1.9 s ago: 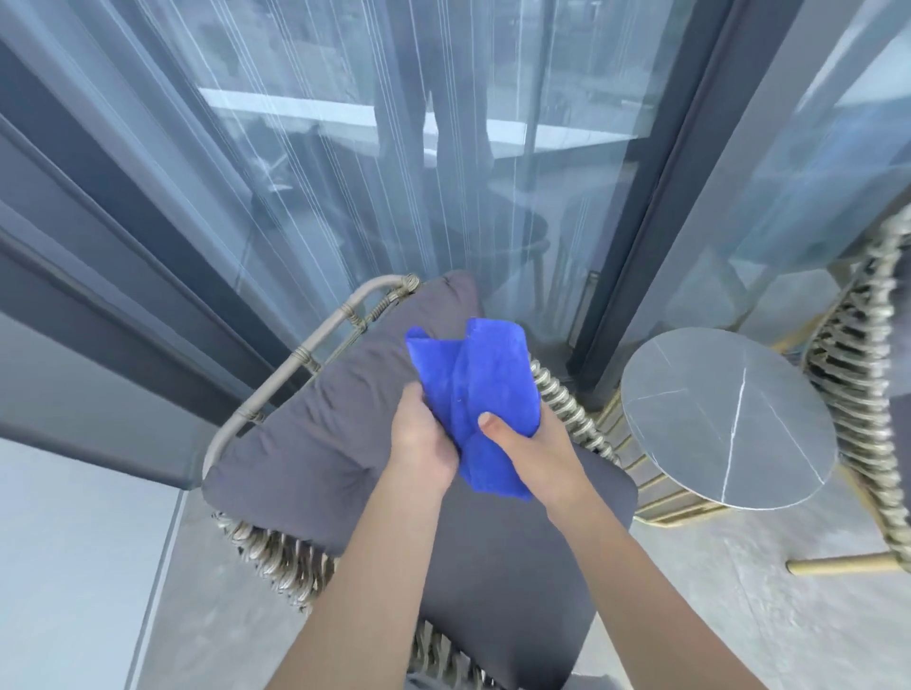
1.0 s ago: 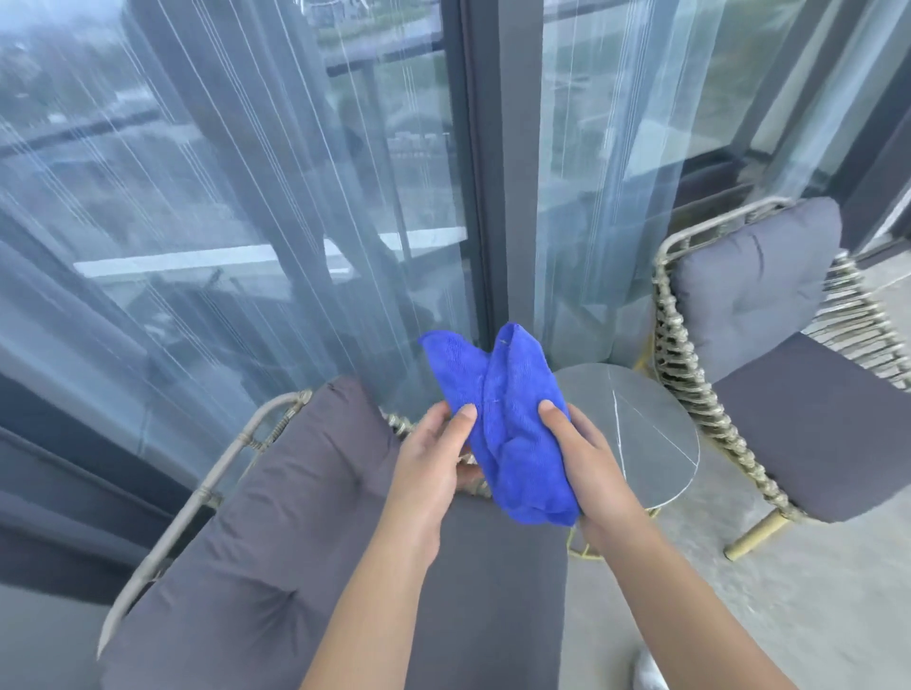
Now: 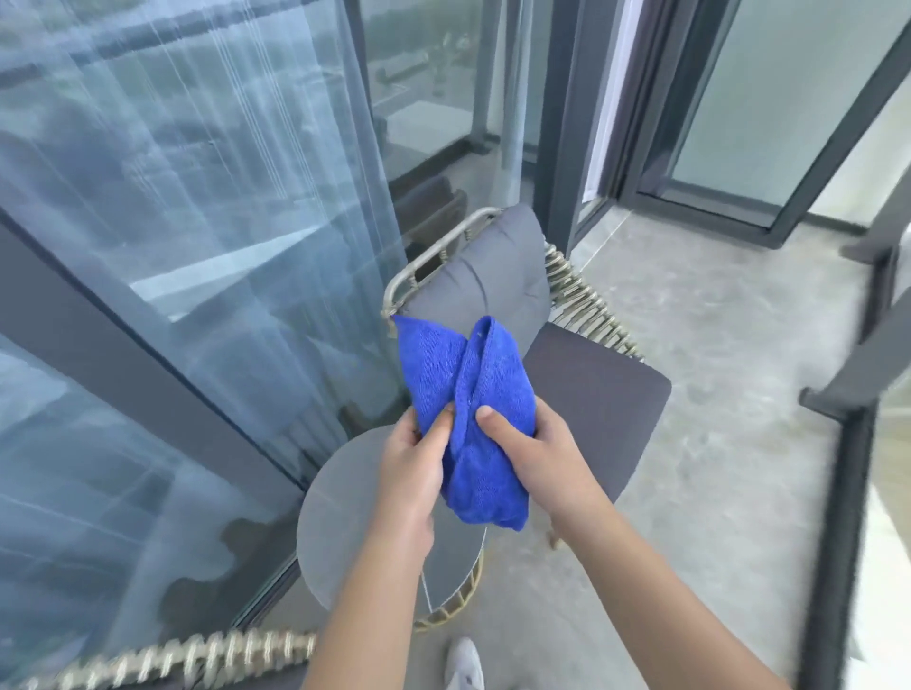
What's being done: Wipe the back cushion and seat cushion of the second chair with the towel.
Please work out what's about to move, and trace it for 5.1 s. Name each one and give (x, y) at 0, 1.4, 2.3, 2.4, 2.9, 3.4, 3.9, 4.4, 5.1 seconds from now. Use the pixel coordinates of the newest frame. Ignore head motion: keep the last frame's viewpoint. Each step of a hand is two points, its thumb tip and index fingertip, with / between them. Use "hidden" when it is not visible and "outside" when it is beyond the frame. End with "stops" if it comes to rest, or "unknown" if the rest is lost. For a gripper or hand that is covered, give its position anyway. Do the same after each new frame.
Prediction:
blue towel: (477, 413) (612, 228) (564, 229) (553, 218) (525, 232) (549, 283) (560, 290) (549, 298) (563, 254)
left hand: (455, 407)/(463, 397) (601, 219)/(604, 221) (503, 235)/(477, 215) stops
right hand: (483, 408)/(482, 405) (615, 236)/(605, 232) (558, 232)/(564, 229) (549, 219)/(554, 220) (515, 231)/(539, 223) (544, 286)/(547, 281) (553, 293)/(552, 291) (546, 308)/(543, 299) (561, 260)/(559, 256)

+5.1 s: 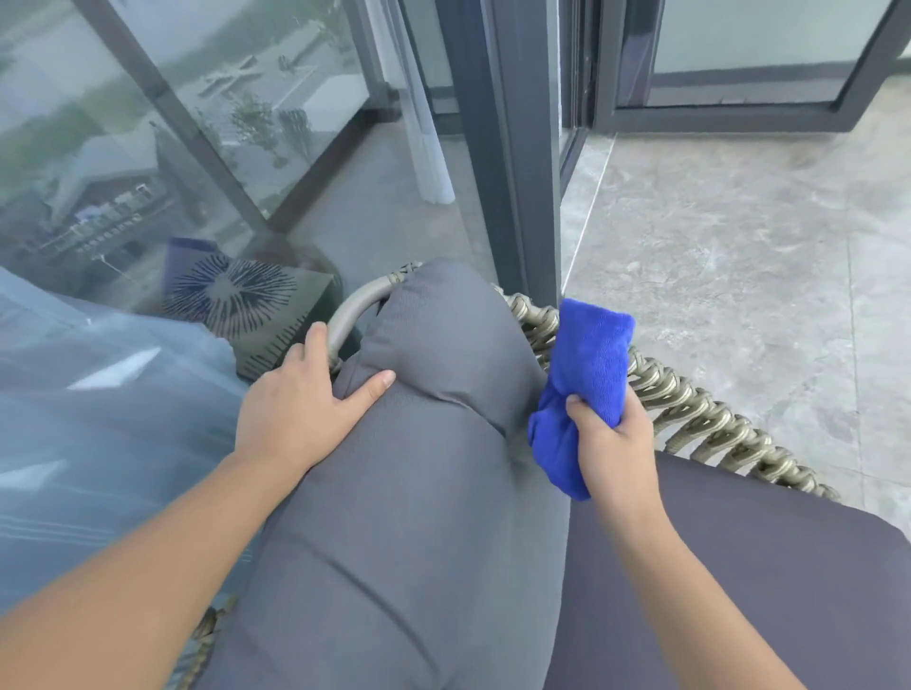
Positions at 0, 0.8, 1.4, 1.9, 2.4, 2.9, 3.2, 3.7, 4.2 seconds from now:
blue towel: (581, 387) (558, 389) (575, 428) (501, 333) (546, 367) (579, 487) (547, 447) (481, 384) (531, 415)
right hand: (579, 402)/(573, 398) (550, 432)/(545, 382) (567, 436)/(563, 434) (469, 336)/(470, 326) (551, 390)/(529, 360) (555, 498)/(544, 491) (523, 454)/(517, 445) (432, 383)/(453, 342) (514, 424)/(521, 380)

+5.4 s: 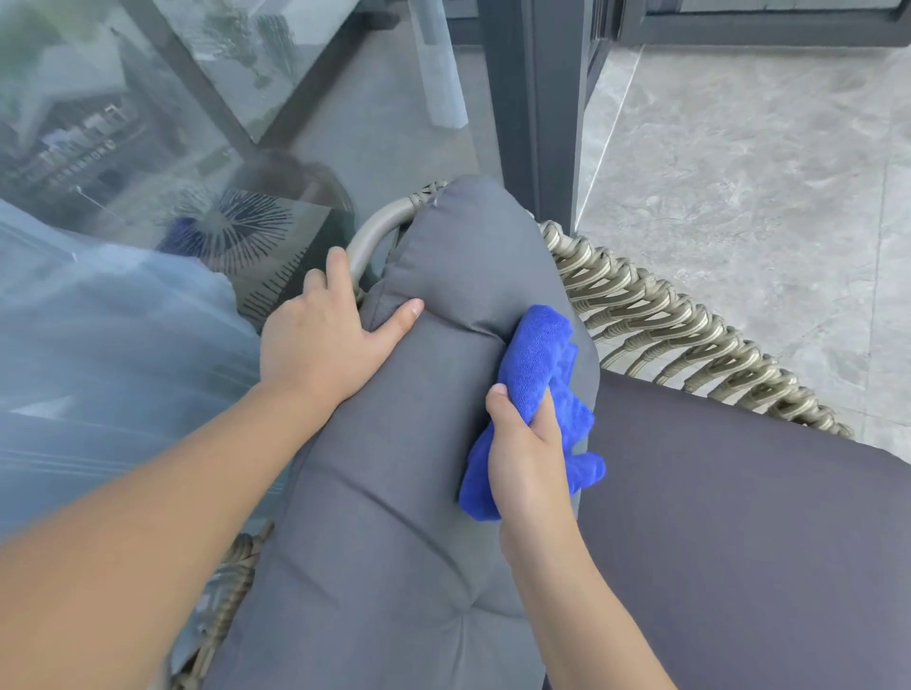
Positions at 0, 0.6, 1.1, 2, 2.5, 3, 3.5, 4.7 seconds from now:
blue towel: (534, 391) (529, 376) (616, 509) (512, 450) (457, 430) (597, 567) (576, 569) (578, 539)
left hand: (411, 302)/(331, 254) (402, 294)/(325, 268) (366, 401)/(331, 394) (357, 409)/(315, 423) (349, 401)/(305, 417) (353, 398)/(304, 410) (353, 403)/(307, 411) (305, 526)/(270, 556)
right hand: (493, 383)/(493, 362) (525, 377)/(522, 343) (609, 504)/(599, 491) (478, 449)/(475, 435) (443, 444)/(428, 434) (593, 560)/(583, 543) (569, 539)/(552, 565) (586, 545)/(572, 526)

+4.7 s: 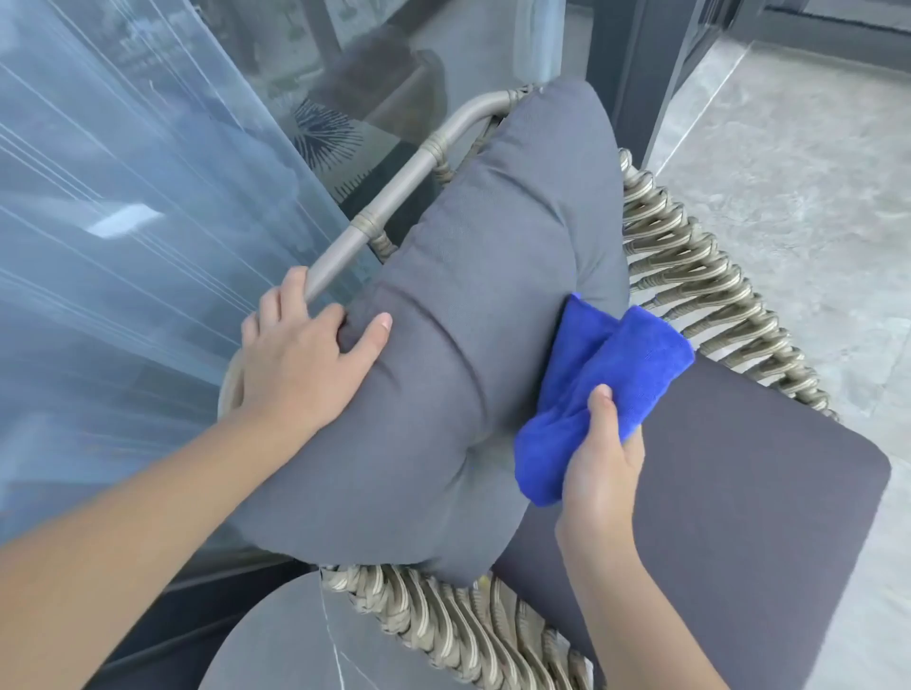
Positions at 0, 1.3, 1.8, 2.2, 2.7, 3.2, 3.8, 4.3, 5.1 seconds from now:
blue towel: (591, 384) (514, 464) (456, 409) (424, 364) (583, 526) (529, 543) (450, 510) (393, 484) hidden
left hand: (381, 318)/(341, 348) (381, 313)/(343, 330) (384, 313)/(353, 337) (295, 370)/(292, 415) (277, 383)/(282, 422) (267, 392)/(278, 422) (272, 396)/(284, 425) (292, 400)/(291, 431) unknown
right hand: (596, 389)/(589, 373) (486, 455)/(488, 439) (426, 401)/(427, 383) (423, 366)/(416, 352) (592, 513)/(576, 515) (501, 533)/(504, 533) (435, 493)/(438, 487) (377, 453)/(385, 461) unknown

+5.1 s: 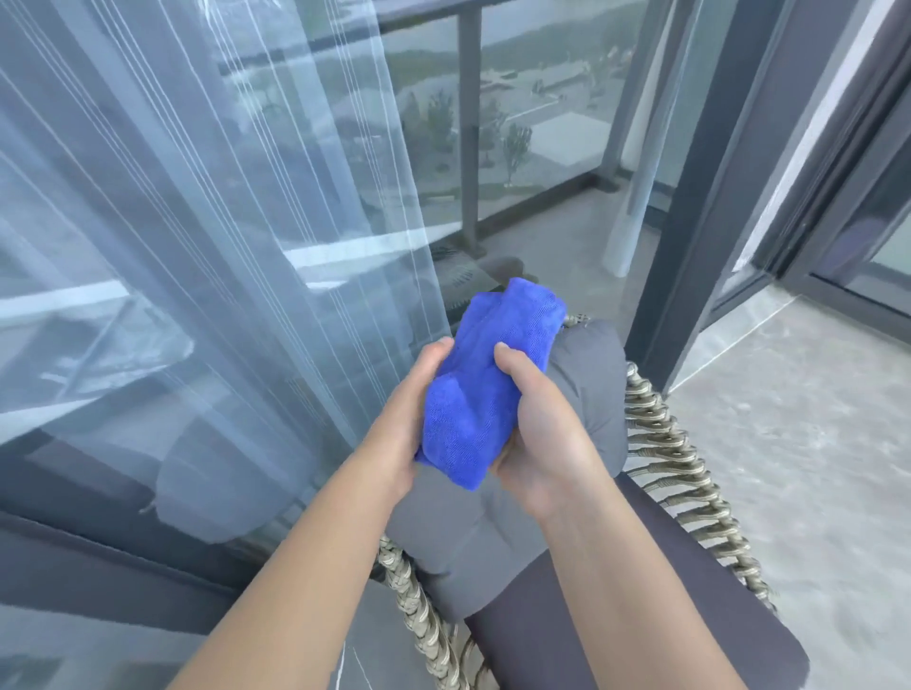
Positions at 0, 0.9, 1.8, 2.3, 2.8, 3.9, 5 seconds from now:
blue towel: (484, 381) (647, 118) (742, 338) (787, 429) (765, 527) (828, 591) (631, 531)
left hand: (456, 342)/(489, 366) (557, 9)/(628, 34) (712, 328)/(696, 324) (767, 437)/(734, 426) (740, 539)/(711, 529) (792, 612)/(773, 598) (476, 477)/(476, 476)
right hand: (494, 350)/(461, 351) outside (753, 295)/(715, 314) (784, 394)/(737, 408) (750, 487)/(706, 504) (814, 535)/(759, 561) (644, 491)/(625, 498)

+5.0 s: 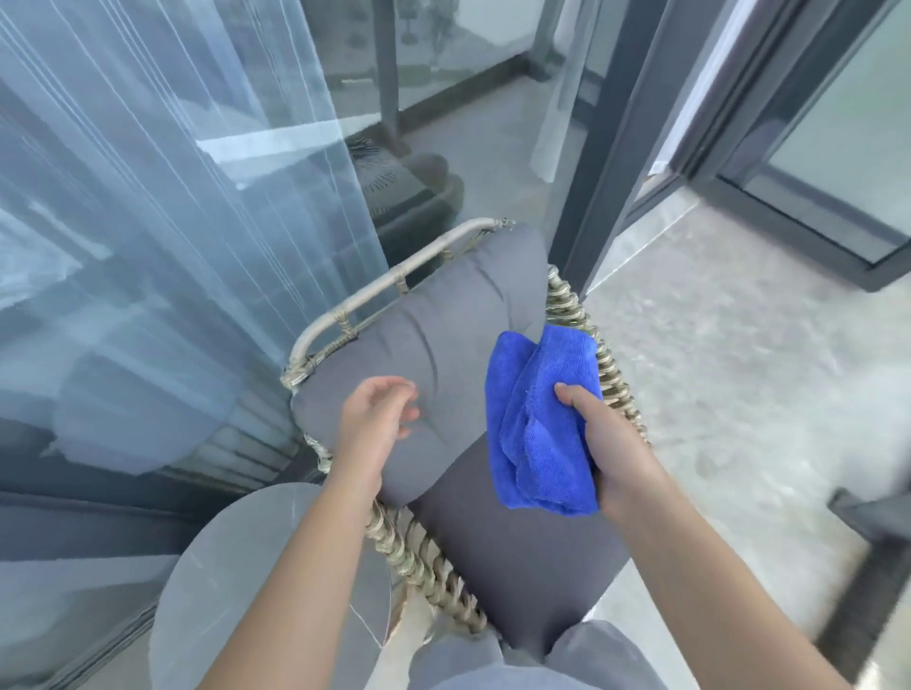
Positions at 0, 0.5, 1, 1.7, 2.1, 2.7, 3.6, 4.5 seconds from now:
blue towel: (541, 421) (611, 420) (649, 446) (655, 467) (668, 468) (691, 478) (729, 501) (698, 477)
gray tufted back cushion: (434, 356) (431, 359) (442, 364) (474, 379) (488, 386) (491, 395) (513, 418) (530, 407)
left hand: (408, 387)/(408, 386) (446, 355)/(407, 314) (454, 351)/(403, 319) (493, 391)/(453, 367) (506, 425)/(475, 396) (525, 431)/(496, 400) (558, 469)/(539, 450) (561, 428)/(536, 428)
right hand: (553, 387)/(538, 395) (630, 393)/(612, 399) (667, 420)/(649, 429) (674, 437)/(657, 443) (689, 439)/(666, 446) (712, 449)/(686, 456) (749, 472)/(722, 477) (720, 450)/(693, 453)

